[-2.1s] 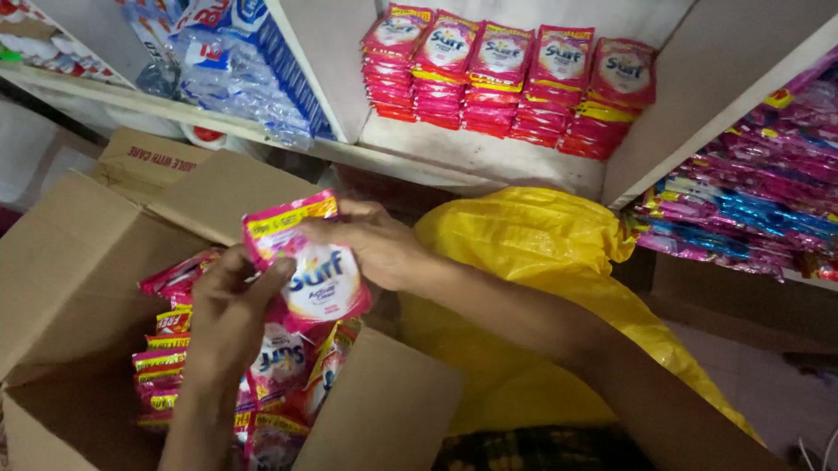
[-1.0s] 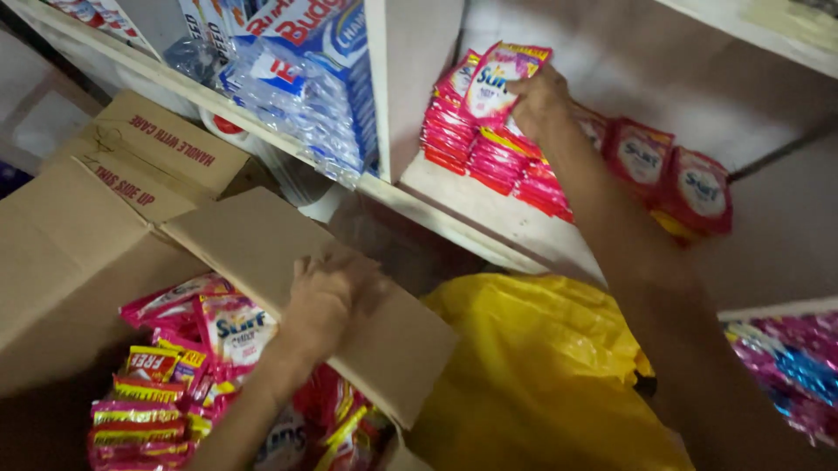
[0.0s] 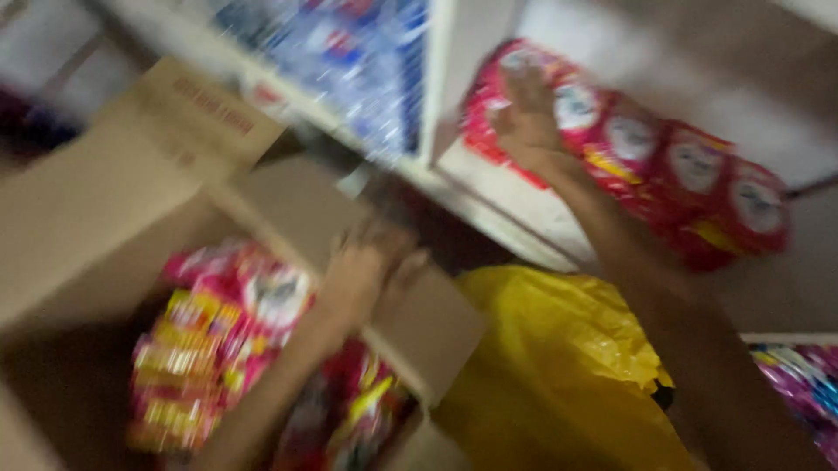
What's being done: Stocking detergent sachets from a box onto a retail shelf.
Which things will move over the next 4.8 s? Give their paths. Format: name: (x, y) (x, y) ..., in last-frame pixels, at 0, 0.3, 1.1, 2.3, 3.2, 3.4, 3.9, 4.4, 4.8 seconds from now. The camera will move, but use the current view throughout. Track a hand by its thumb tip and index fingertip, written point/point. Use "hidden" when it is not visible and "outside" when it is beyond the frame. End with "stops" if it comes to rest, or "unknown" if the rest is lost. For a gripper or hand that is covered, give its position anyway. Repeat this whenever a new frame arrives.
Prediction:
pink Surf detergent sachet: (278, 296) (278, 296) (264, 307) (289, 317) (419, 310) (446, 294) (484, 267) (520, 229) (572, 142)
left hand: (421, 266)/(412, 242) (321, 244)/(327, 221) (297, 363)/(274, 342) (270, 382)/(275, 338) (412, 286)/(414, 266) (455, 267)/(451, 238) (484, 238)/(480, 234) (513, 204)/(507, 199) (535, 194)/(525, 171)
right hand: (490, 114)/(505, 64) (412, 202)/(410, 153) (286, 382)/(256, 333) (306, 314)/(312, 297) (462, 315)/(420, 289) (464, 286)/(444, 262) (515, 246)/(500, 232) (546, 231)/(542, 203) (593, 139)/(599, 117)

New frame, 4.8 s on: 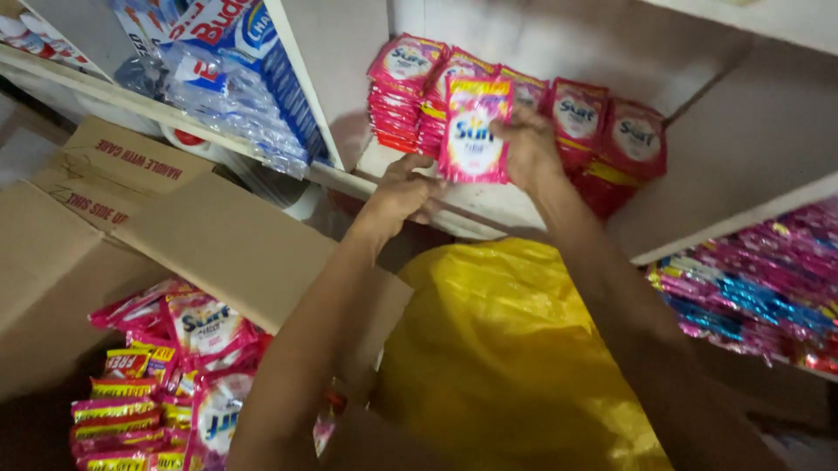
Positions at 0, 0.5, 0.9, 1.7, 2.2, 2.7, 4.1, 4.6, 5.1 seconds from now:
pink Surf detergent sachet: (477, 130) (472, 86) (466, 80) (451, 81) stops
pink Surf detergent sachet: (223, 416) (223, 416) (223, 416) (223, 416) (223, 416) (238, 432) (215, 357) (221, 341) (283, 375)
left hand: (444, 185)/(435, 165) (444, 185)/(434, 159) (450, 182)/(435, 153) (365, 134)/(357, 117) (142, 321)/(143, 307) (230, 406)/(202, 404) (181, 344)/(186, 329) (179, 351)/(181, 318) (255, 387)/(285, 331)
right hand: (490, 123)/(490, 102) (481, 78)/(487, 61) (448, 104)/(453, 71) (398, 174)/(394, 159) (250, 353)/(238, 333) (227, 375)/(206, 342) (227, 332)/(223, 322) (267, 301)/(265, 292) (224, 330)/(207, 295)

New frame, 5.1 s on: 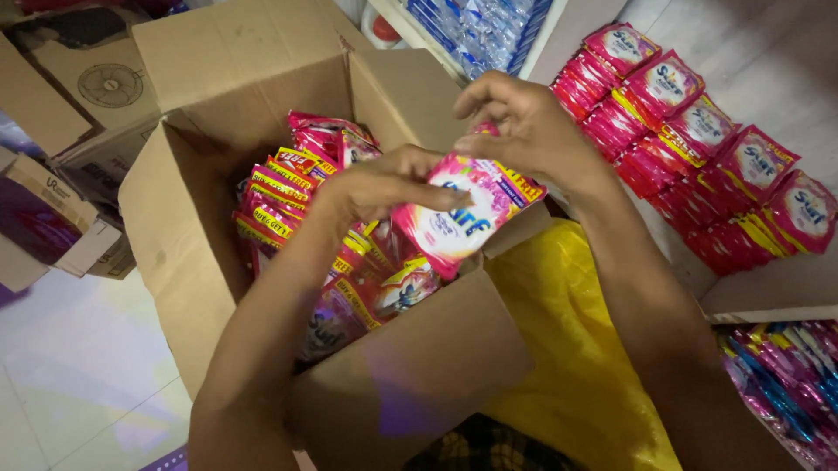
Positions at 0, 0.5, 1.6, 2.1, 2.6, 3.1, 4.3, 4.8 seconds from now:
pink Surf detergent sachet: (465, 209) (470, 173) (479, 162) (488, 176) (522, 175) (632, 155) (698, 123) (698, 117)
left hand: (449, 201)/(478, 181) (468, 161)/(483, 153) (461, 133)/(480, 132) (487, 162)/(492, 157) (541, 138)/(547, 142) (562, 158)/(570, 151) (627, 170)/(636, 147) (621, 167)/(629, 143)
right hand: (458, 146)/(457, 115) (502, 146)/(503, 135) (511, 157)/(508, 141) (515, 167)/(509, 154) (560, 173)/(561, 140) (674, 145)/(685, 120) (709, 118)/(755, 84) (672, 125)/(711, 95)

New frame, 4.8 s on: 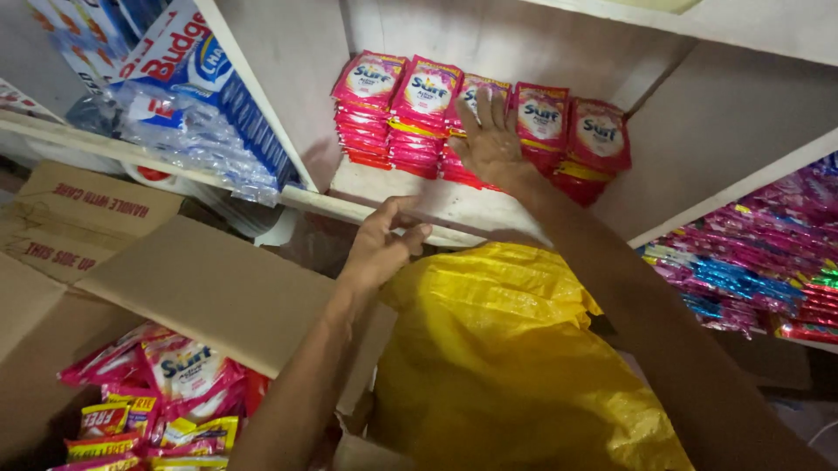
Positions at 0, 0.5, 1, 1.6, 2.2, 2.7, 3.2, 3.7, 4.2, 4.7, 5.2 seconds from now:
pink Surf detergent sachet: hidden hidden hidden hidden hidden outside outside (202, 385) (277, 318) (399, 220) (491, 174)
left hand: (426, 230)/(419, 200) (415, 214)/(413, 195) (355, 220)/(356, 196) outside/(100, 465) outside outside outside/(35, 469) (122, 393)/(93, 381) (236, 309)/(239, 287) (391, 239)/(379, 198) (478, 194)/(469, 160)
right hand: (450, 141)/(461, 99) (413, 178)/(410, 135) (363, 212)/(338, 185) (197, 461)/(164, 445) outside/(177, 463) outside/(177, 460) (208, 469)/(171, 427) (221, 412)/(204, 393) (306, 341)/(281, 320) (428, 246)/(412, 218) (518, 198)/(518, 173)

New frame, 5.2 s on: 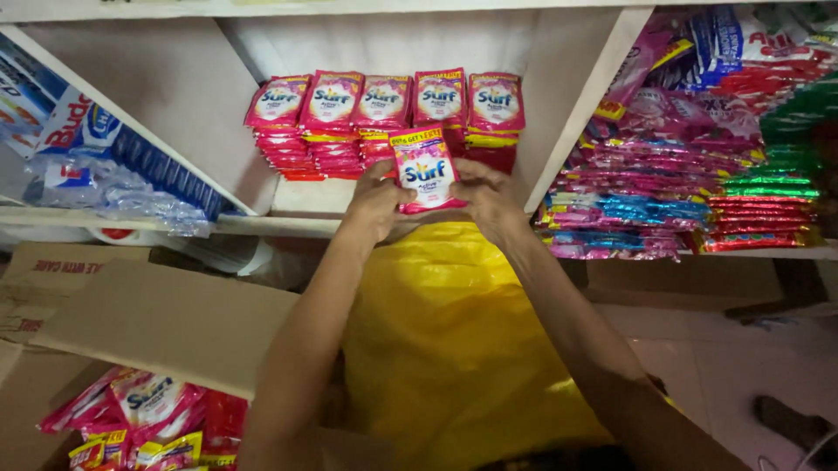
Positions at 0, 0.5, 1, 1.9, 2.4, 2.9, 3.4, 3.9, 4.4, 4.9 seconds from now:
pink Surf detergent sachet: (426, 170) (447, 130) (458, 89) (444, 104) stops
red-orange Surf detergent sachet: hidden hidden hidden hidden hidden hidden hidden hidden outside (189, 418)
left hand: (414, 193)/(401, 161) (439, 148)/(437, 117) (432, 116)/(438, 96) (354, 155)/(354, 135) (286, 189)/(283, 163) (128, 436)/(127, 415) outside outside outside (123, 422)/(135, 407)
right hand: (450, 189)/(447, 165) (472, 149)/(467, 132) (481, 107)/(479, 90) (441, 139)/(425, 107) (377, 186)/(374, 165) (217, 422)/(203, 416) (195, 452)/(175, 451) (201, 441)/(181, 440) outside/(164, 434) (217, 385)/(205, 372)

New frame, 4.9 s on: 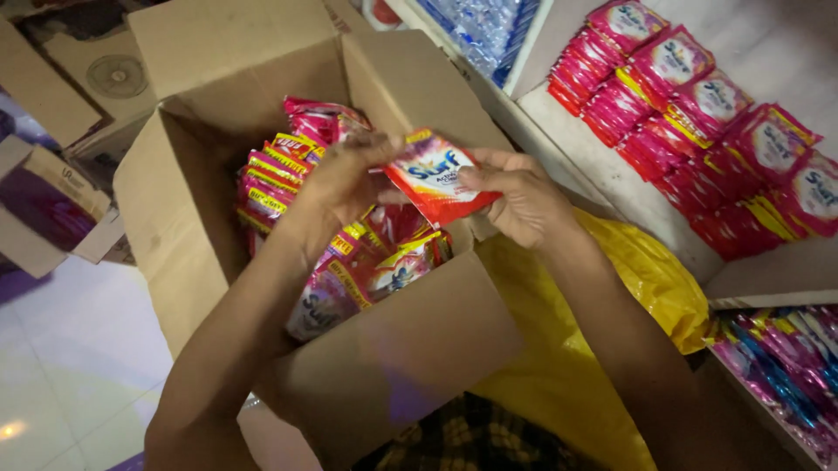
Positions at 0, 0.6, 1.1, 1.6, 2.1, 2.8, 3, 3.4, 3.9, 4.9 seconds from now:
red-orange Surf detergent sachet: (439, 177) (530, 148) (637, 149) (767, 174) (833, 158) outside outside outside stops
left hand: (396, 136)/(395, 134) (518, 128)/(510, 104) (605, 153)/(613, 127) (729, 176)/(757, 149) (801, 154)/(835, 134) (809, 196)/outside (807, 185)/outside (825, 182)/outside (800, 194)/outside (686, 156)/(733, 139)
right hand: (468, 175)/(454, 158) (544, 168)/(535, 144) (645, 181)/(651, 160) (766, 221)/(805, 206) (766, 245)/(797, 241) (779, 222)/outside (774, 220)/outside (760, 217)/outside (772, 209)/outside (745, 208)/(803, 173)

